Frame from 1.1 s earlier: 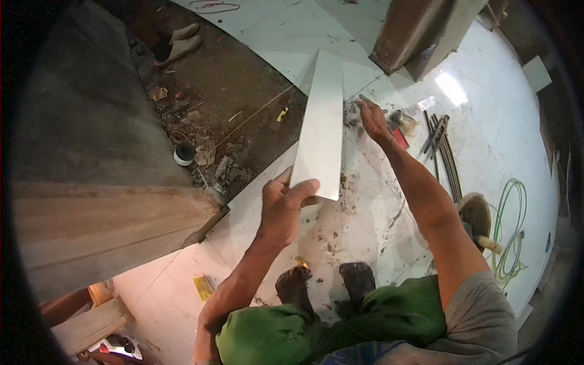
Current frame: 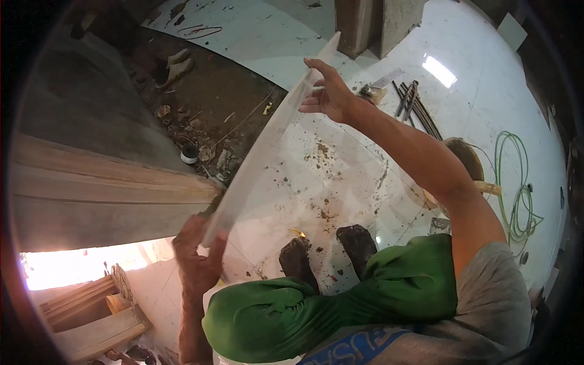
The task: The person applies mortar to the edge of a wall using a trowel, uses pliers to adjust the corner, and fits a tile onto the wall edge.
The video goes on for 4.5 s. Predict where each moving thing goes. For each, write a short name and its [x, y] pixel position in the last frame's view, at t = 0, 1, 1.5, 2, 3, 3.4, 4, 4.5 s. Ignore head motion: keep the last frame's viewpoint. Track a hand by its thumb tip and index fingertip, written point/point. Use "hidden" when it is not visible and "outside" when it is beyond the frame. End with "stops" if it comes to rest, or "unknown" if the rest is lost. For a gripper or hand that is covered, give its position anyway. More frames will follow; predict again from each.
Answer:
long white ceramic tile strip: [270, 135] [147, 207] [140, 258] [253, 232] [267, 136] [201, 155] [148, 214] [155, 210]
right hand: [310, 62]/[312, 82] [267, 196]/[253, 181] [226, 223]/[225, 212] [279, 175]/[271, 166] [258, 57]/[251, 55] [204, 93]/[209, 85] [172, 131]/[177, 122] [129, 175]/[133, 168]

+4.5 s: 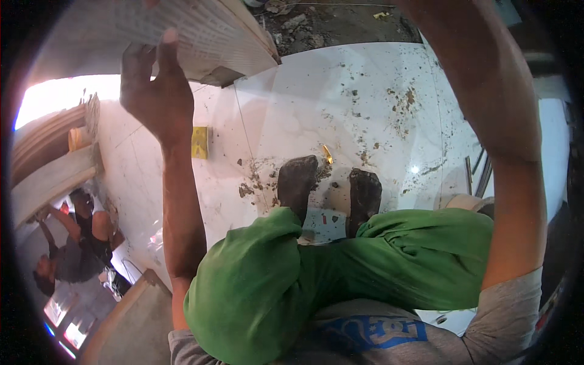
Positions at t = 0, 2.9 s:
long white ceramic tile strip: [187, 29] [194, 46]
left hand: [175, 35]/[161, 40] [240, 52]/[225, 73]

